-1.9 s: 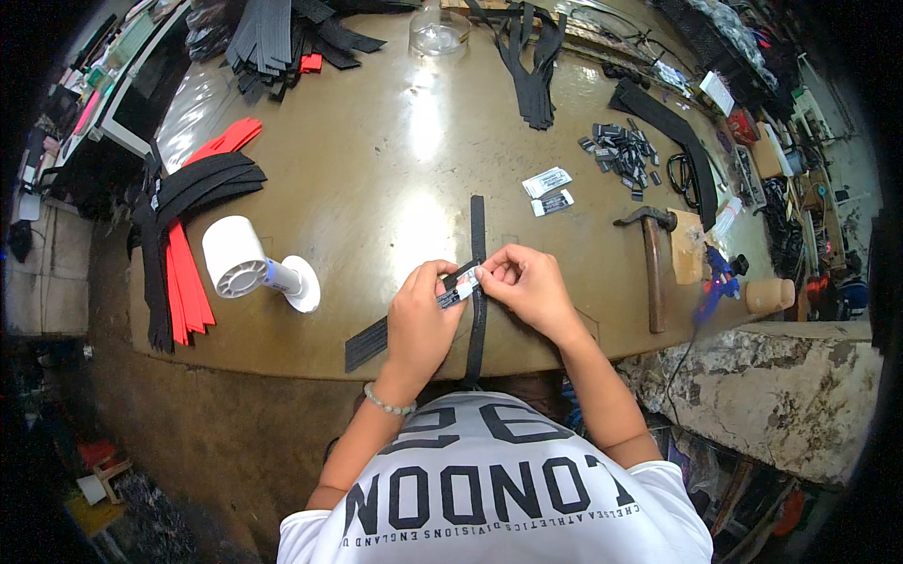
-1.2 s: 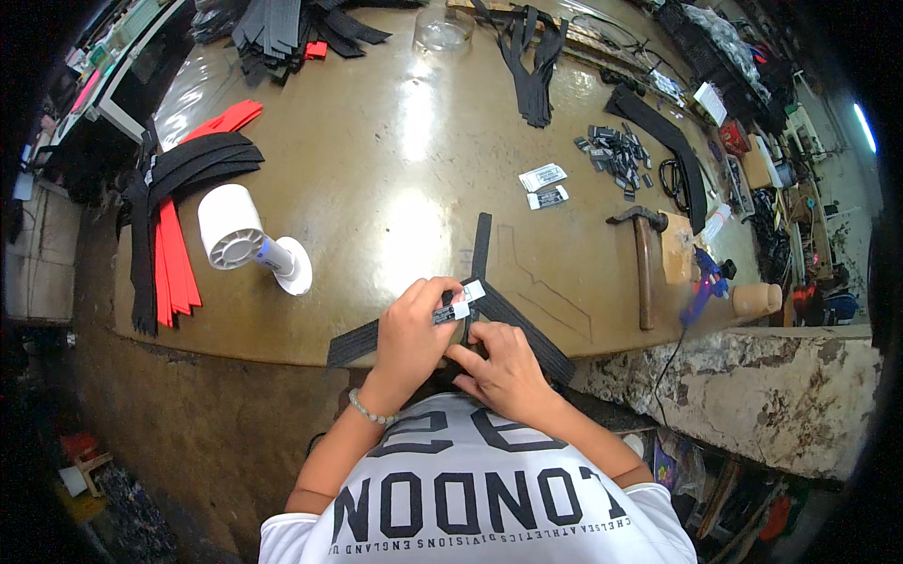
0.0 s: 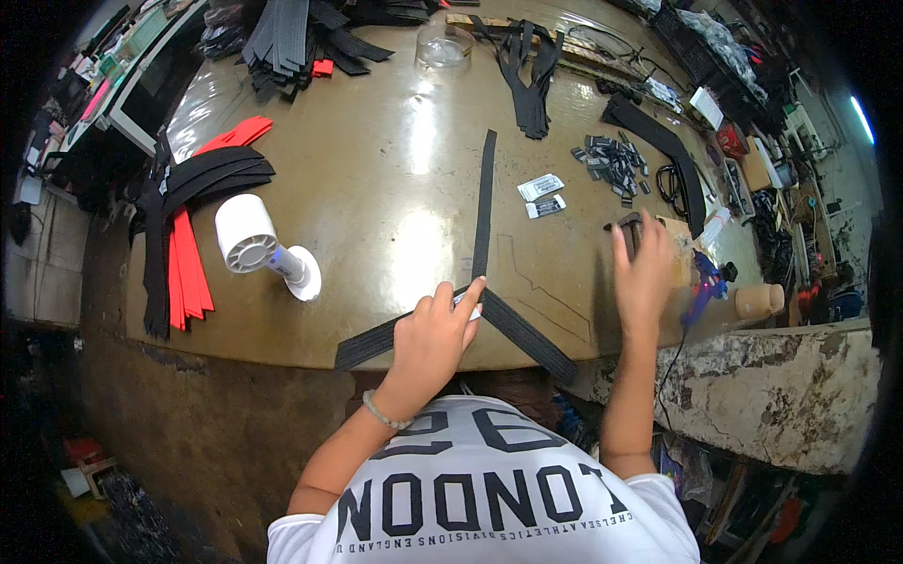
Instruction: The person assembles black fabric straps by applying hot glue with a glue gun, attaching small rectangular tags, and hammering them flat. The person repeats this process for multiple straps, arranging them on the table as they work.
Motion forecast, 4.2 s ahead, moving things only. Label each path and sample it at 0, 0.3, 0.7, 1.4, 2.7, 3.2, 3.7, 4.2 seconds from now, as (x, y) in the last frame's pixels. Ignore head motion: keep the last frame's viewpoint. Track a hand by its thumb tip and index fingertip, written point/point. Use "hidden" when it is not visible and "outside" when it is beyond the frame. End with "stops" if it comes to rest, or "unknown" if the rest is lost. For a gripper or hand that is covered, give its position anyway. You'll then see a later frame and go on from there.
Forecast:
claw hammer with wooden handle: (631, 237) (622, 263) (532, 308) (631, 264) (622, 270) (618, 269) (618, 266) (627, 275)
black Y-shaped strap assembly: (480, 292) (478, 300) (478, 297) (486, 291) (167, 193) stops
narrow black fabric strap: hidden hidden hidden hidden hidden (509, 85) (495, 87) (441, 249)
small black and white tag: (474, 312) (436, 313) (436, 321) (447, 303) hidden (509, 108) (465, 194) (387, 358)
left hand: (475, 315)/(482, 283) (440, 318)/(447, 288) (437, 318)/(439, 301) (453, 319)/(447, 299) unknown
right hand: (617, 232)/(634, 213) (639, 258)/(654, 248) (521, 341)/(536, 308) (622, 280)/(642, 251) (615, 292)/(637, 266) (613, 293)/(633, 270) (612, 289)/(637, 264) (430, 287)/(417, 291)

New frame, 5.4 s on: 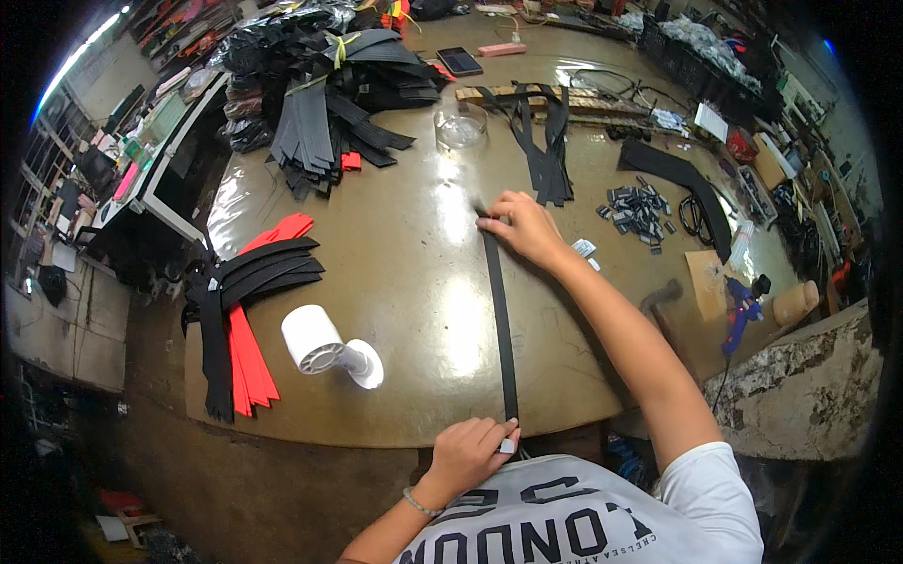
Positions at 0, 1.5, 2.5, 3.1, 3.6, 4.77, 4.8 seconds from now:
blue hot glue gun: (744, 307) (570, 324) (734, 311) stops
narrow black fabric strap: (501, 310) (504, 316) (515, 303) (513, 300) (501, 332) (507, 326) (508, 326)
wide black V-shaped strap: hidden hidden hidden (692, 165) (511, 303) (500, 273) (500, 273)
small black and white tag: (506, 446) (501, 455) (486, 461) (494, 457) (501, 450) stops
left hand: (518, 433)/(511, 426) (516, 441)/(514, 432) (501, 447)/(505, 436) (511, 444)/(510, 435) (518, 438)/(512, 433) stops
right hand: (478, 225)/(489, 218) (561, 341)/(576, 306) (759, 240)/(769, 237) (695, 157)/(703, 158) (523, 302)/(524, 279) (501, 274)/(508, 262) (501, 275)/(508, 263)

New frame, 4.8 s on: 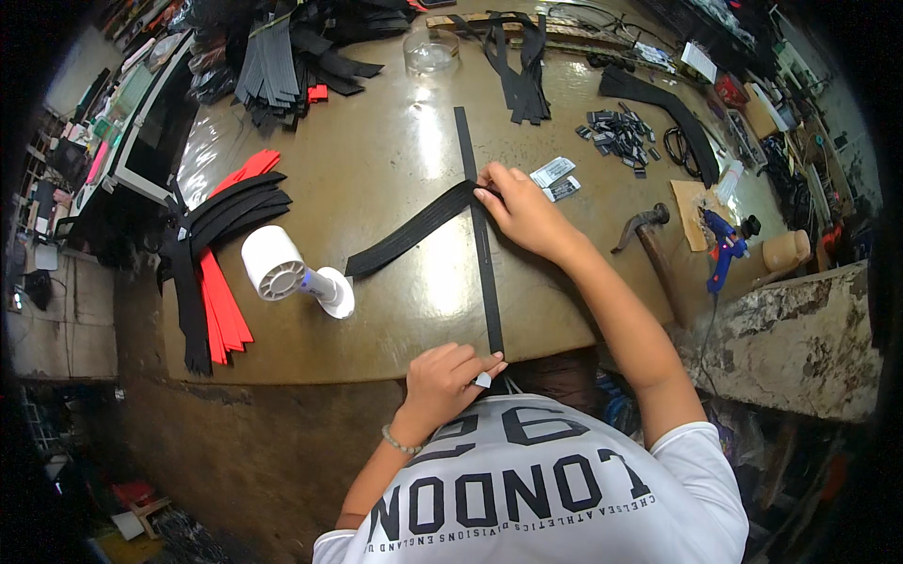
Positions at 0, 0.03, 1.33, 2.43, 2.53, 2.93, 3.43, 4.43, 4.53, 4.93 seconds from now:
blue hot glue gun: (725, 244) (725, 244) (725, 244) (554, 221) (553, 219) (555, 269) (736, 245) stops
wide black V-shaped strap: (474, 192) (474, 192) (481, 252) (497, 259) (498, 260) (496, 259) (489, 269) (499, 267) stops
small black and white tag: (483, 379) (483, 379) (480, 352) (475, 289) (476, 289) (475, 290) (473, 310) (503, 298) (510, 298) (485, 304)
left hand: (502, 367)/(494, 362) (502, 367)/(494, 362) (499, 342)/(486, 337) (485, 281)/(478, 256) (485, 281)/(478, 256) (485, 280)/(478, 255) (480, 295)/(470, 270) (506, 303)/(501, 296) (508, 305)/(504, 304) (486, 304)/(482, 307)
right hand: (476, 192)/(482, 181) (475, 192)/(482, 180) (487, 257)/(484, 243) (547, 240)/(568, 197) (545, 240)/(567, 197) (547, 288)/(569, 246) (733, 251)/(749, 261) (534, 302)/(534, 283) (522, 308)/(520, 286) (527, 282)/(527, 261)

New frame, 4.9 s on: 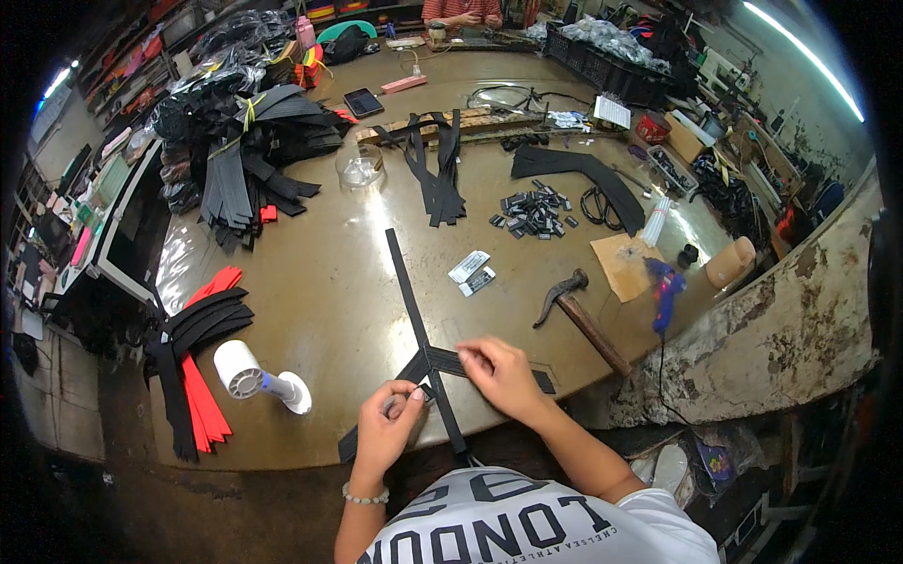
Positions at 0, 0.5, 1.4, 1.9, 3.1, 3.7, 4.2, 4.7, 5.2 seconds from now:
claw hammer with wooden handle: (581, 316) (581, 316) (581, 316) (581, 316) (581, 316) (461, 348) (554, 316) (575, 306) (575, 306)
narrow black fabric strap: (423, 341) (423, 341) (423, 356) (419, 342) (422, 336) (422, 336) (422, 336) (456, 322) (456, 355)
wide black V-shaped strap: (429, 358) (432, 370) (432, 369) (437, 372) (436, 370) (437, 370) (437, 371) (427, 407) (450, 412)
small black and white tag: (422, 392) (404, 383) (416, 379) (420, 381) (413, 393) (413, 397) (416, 398) (419, 406) (422, 414)
left hand: (422, 392)/(420, 394) (409, 381)/(403, 385) (418, 376)/(414, 365) (426, 384)/(423, 368) (413, 394)/(413, 372) (411, 391)/(409, 378) (424, 400)/(408, 383) (423, 401)/(425, 399) (436, 416)/(429, 409)
right hand: (458, 368)/(456, 349) (472, 377)/(469, 368) (465, 452)/(437, 435) (435, 360)/(431, 354) (498, 361)/(495, 336) (473, 371)/(486, 369) (554, 334)/(565, 322) (435, 378)/(419, 369) (444, 418)/(441, 409)

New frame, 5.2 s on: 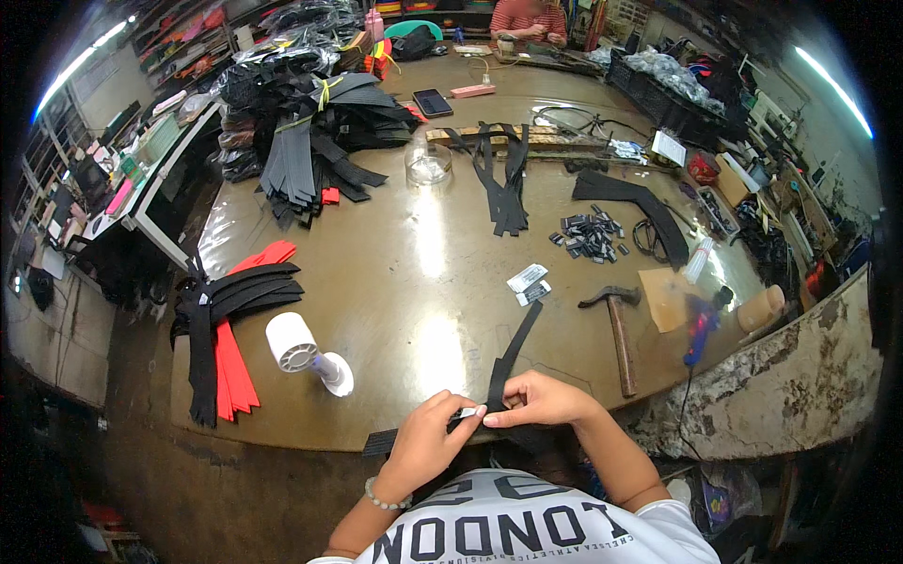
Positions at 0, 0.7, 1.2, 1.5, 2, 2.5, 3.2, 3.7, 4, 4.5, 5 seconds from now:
blue hot glue gun: (703, 320) (703, 320) (703, 320) (703, 320) (699, 323) (600, 311) (524, 357) (693, 306) (691, 315) stops
narrow black fabric strap: (508, 360) (460, 379) (465, 370) (467, 375) (471, 367) stops
wide black V-shaped strap: (491, 415) (463, 377) (468, 374) (470, 377) (467, 364) stops
small black and white tag: (464, 413) (444, 386) (459, 387) (461, 382) (463, 373) (453, 383) (459, 383) (446, 380) (505, 387) (501, 381) (503, 392)
left hand: (479, 416)/(471, 408) (448, 390)/(447, 370) (453, 388)/(464, 369) (451, 391)/(464, 371) (454, 376)/(461, 356) (455, 388)/(451, 375) (457, 391)/(459, 370) (447, 391)/(447, 356) (496, 394)/(494, 360) (490, 392)/(490, 375) (493, 397)/(496, 382)
right hand: (484, 419)/(480, 411) (468, 372)/(452, 344) (481, 409)/(470, 392) (484, 423)/(473, 411) (674, 349)/(690, 349) (605, 328)/(615, 301) (520, 371)/(531, 343) (690, 307)/(703, 315) (572, 379)/(561, 366) (505, 393)/(511, 378) (515, 393)/(509, 380)

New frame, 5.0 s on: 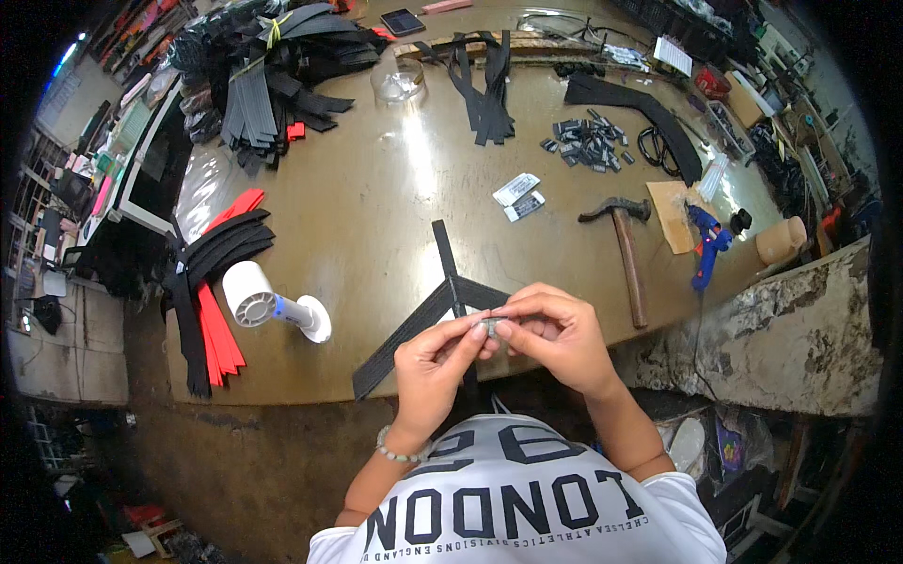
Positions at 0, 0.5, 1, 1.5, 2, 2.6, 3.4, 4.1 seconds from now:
claw hammer with wooden handle: (626, 248) (626, 248) (626, 248) (626, 248) (626, 248) (626, 248) (626, 248) (510, 282)
narrow black fabric strap: (456, 293) (456, 293) (456, 293) (456, 293) (456, 293) (458, 306) (444, 239) (449, 257)
small black and white tag: (490, 326) (480, 332) (462, 299) (458, 292) (457, 293) (459, 290) (469, 301) (469, 301)
left hand: (479, 332)/(482, 313) (470, 337)/(472, 332) (454, 302)/(445, 304) (447, 292)/(424, 287) (447, 332)/(443, 312) (444, 306)/(437, 294) (459, 307)/(455, 285) (407, 291)/(404, 276)
right hand: (503, 328)/(496, 311) (492, 334)/(485, 326) (471, 303)/(481, 303) (466, 296)/(482, 301) (463, 296)/(480, 298) (464, 299)/(481, 300) (477, 204)/(477, 188) (512, 324)/(532, 317)

